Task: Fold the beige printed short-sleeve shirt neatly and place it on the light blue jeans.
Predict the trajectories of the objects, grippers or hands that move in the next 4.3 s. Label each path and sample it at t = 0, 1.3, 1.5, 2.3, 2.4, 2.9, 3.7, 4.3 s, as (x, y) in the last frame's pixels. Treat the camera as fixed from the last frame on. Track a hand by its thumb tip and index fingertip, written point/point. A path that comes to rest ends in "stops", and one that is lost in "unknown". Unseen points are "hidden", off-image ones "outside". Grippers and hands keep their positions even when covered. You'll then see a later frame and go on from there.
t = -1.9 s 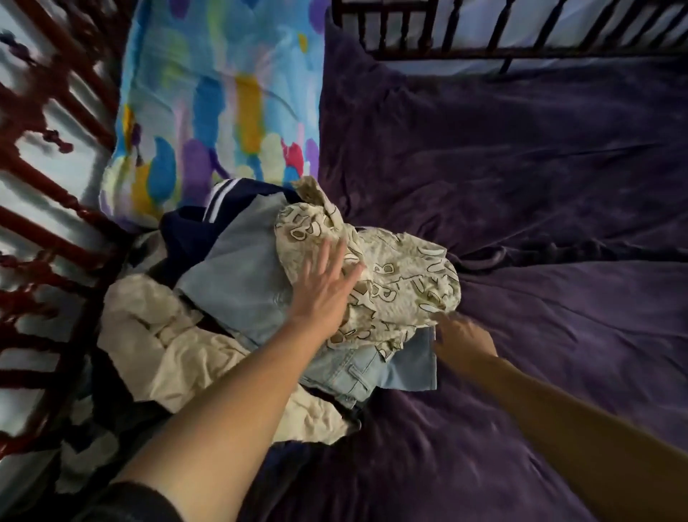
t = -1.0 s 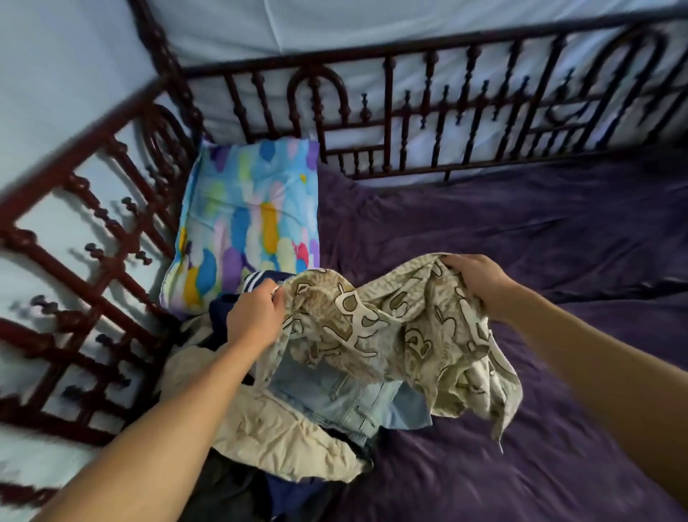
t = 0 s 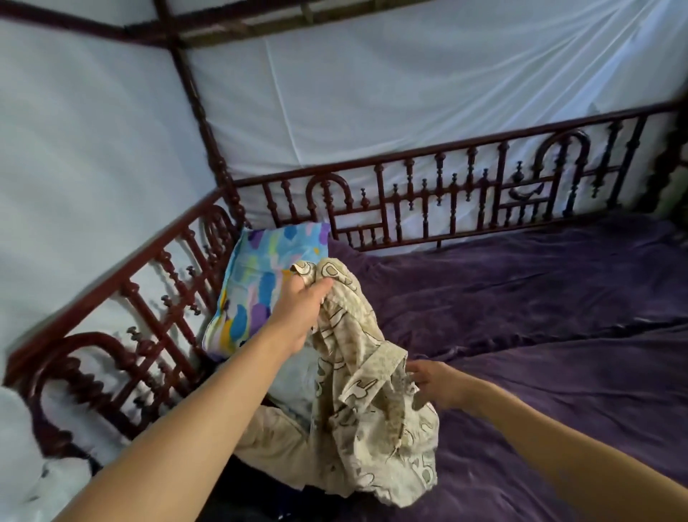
beige printed short-sleeve shirt: (365, 393) (344, 338) (320, 344) (339, 323) (331, 316) (382, 322) (633, 375) (660, 428)
left hand: (337, 276)/(329, 280) (322, 204)/(307, 231) (291, 192)/(269, 224) (247, 209)/(246, 223) (249, 192)/(253, 196) (344, 180)/(329, 188) (625, 266)/(617, 268) (629, 340)/(620, 330)
right hand: (415, 409)/(397, 381) (379, 224)/(376, 255) (349, 326)/(358, 322) (417, 207)/(449, 234) (426, 202)/(458, 228) (514, 264)/(534, 296) outside outside

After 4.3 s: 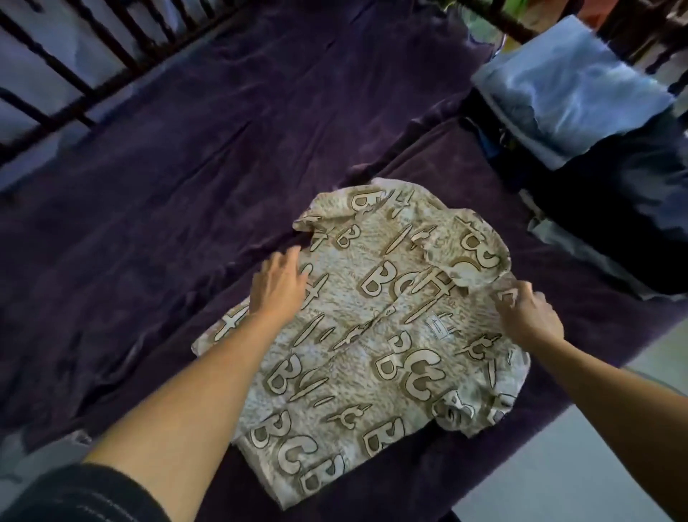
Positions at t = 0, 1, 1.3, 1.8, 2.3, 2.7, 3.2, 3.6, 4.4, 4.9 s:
beige printed short-sleeve shirt: (371, 334) (356, 367) (372, 378) (375, 358) (347, 340) (335, 319) (338, 313) (351, 309) (365, 329) (360, 337)
left hand: (303, 269)/(296, 248) outside outside (385, 503)/(380, 486) (317, 450)/(310, 437) (278, 395)/(276, 377) (275, 382)/(267, 370) (254, 311)/(249, 298) (337, 351)/(324, 328) (424, 341)/(431, 311)
right hand: (500, 298)/(516, 291) (532, 386)/(544, 377) (540, 401)/(555, 396) (521, 420)/(519, 423) (437, 296)/(438, 312) (407, 284)/(399, 292) (368, 235)/(364, 212) (341, 193)/(339, 197) (418, 299)/(408, 291) (456, 242)/(465, 238)

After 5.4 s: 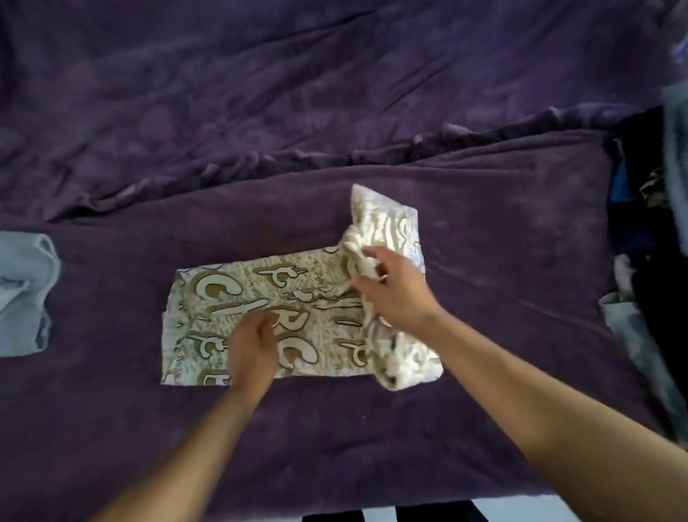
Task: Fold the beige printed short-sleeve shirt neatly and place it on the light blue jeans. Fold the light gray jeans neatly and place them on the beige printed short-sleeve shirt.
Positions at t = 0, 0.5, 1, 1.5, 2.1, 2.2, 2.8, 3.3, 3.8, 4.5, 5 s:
beige printed short-sleeve shirt: (323, 312) (292, 314) (196, 329) (150, 344) (178, 334) (178, 341) (427, 443) outside outside outside outside
left hand: (262, 323)/(276, 317) (316, 334)/(320, 307) (163, 347)/(173, 341) (163, 332)/(158, 309) (184, 313)/(165, 291) (186, 312)/(168, 289) (381, 340)/(365, 298) outside outside outside (655, 463)/(616, 441)
right hand: (351, 272)/(357, 247) (374, 282)/(407, 266) (235, 305)/(263, 265) (221, 326)/(227, 290) (239, 315)/(261, 285) (238, 318)/(257, 290) (470, 371)/(493, 328) outside outside outside outside

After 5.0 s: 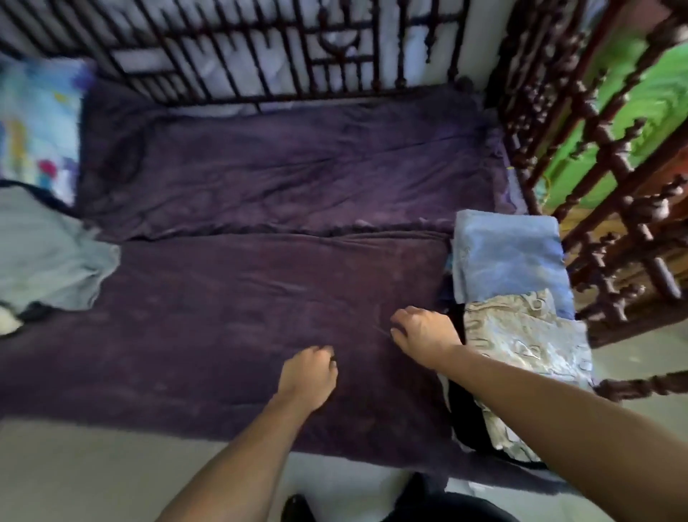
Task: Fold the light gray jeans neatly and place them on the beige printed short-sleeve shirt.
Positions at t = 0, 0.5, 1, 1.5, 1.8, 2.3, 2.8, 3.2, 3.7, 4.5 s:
light gray jeans: (45, 253) (45, 253) (45, 253) (45, 253) (45, 253) outside outside outside outside outside
left hand: (333, 356)/(331, 355) (34, 413)/(40, 414) outside outside (4, 305)/(16, 284) outside outside outside outside outside
right hand: (391, 326)/(393, 319) (131, 357)/(141, 341) (13, 315)/(28, 303) (20, 287)/(36, 279) (46, 292)/(59, 288) (8, 283)/(44, 278) outside outside outside outside

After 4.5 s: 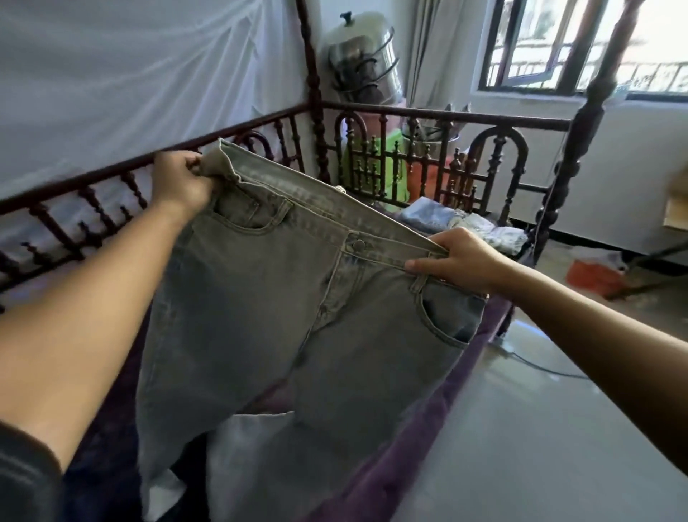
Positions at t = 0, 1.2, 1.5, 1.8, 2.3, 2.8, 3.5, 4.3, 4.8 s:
light gray jeans: (296, 344) (410, 285) (399, 327) (383, 329) (366, 359) (342, 346) (335, 350) (359, 347) (375, 349)
left hand: (223, 181)/(218, 181) (379, 228)/(381, 223) (374, 258)/(369, 255) (341, 334)/(334, 335) (281, 440)/(274, 436) (207, 364)/(187, 375) (210, 391)/(216, 397) (291, 498)/(286, 514) (398, 405)/(390, 401)
right hand: (403, 265)/(415, 268) (454, 256)/(467, 260) (454, 282)/(456, 281) (398, 287)/(392, 286) (333, 339)/(326, 335) (316, 294)/(317, 289) (326, 372)/(323, 362) (381, 410)/(364, 394) (453, 335)/(458, 328)

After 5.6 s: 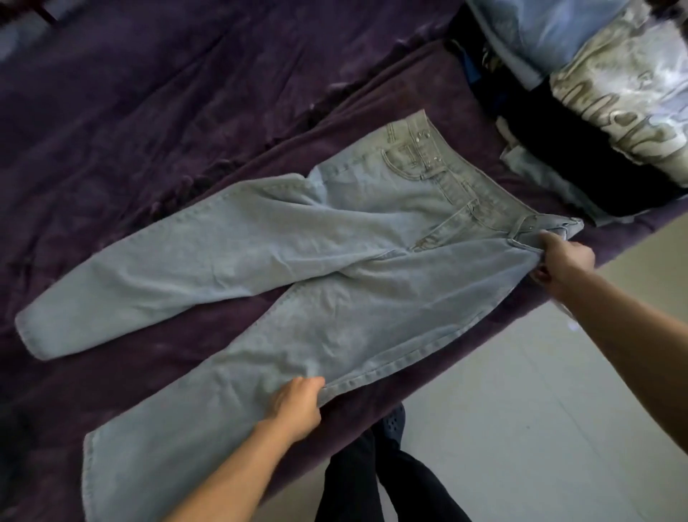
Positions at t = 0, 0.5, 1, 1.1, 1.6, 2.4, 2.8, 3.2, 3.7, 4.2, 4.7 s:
light gray jeans: (312, 291) (278, 274) (305, 274) (306, 273) (296, 267) (292, 257) (292, 257) (287, 257) (278, 244) (292, 257) (304, 242)
left hand: (305, 401)/(318, 398) (209, 252)/(220, 246) (266, 193)/(260, 183) (268, 190)/(259, 180) (252, 193)/(235, 209) (190, 281)/(168, 275) (84, 382)/(65, 396) (100, 374)/(98, 367) (2, 285)/(2, 309) (50, 360)/(50, 358) (28, 295)/(32, 298)
right hand: (536, 234)/(541, 243) (443, 127)/(490, 127) (407, 104)/(419, 95) (411, 99)/(421, 86) (418, 115)/(428, 114) (315, 184)/(307, 174) (185, 260)/(172, 246) (164, 266)/(170, 257) (130, 230)/(136, 201) (164, 289)/(166, 266) (165, 303)/(166, 278)

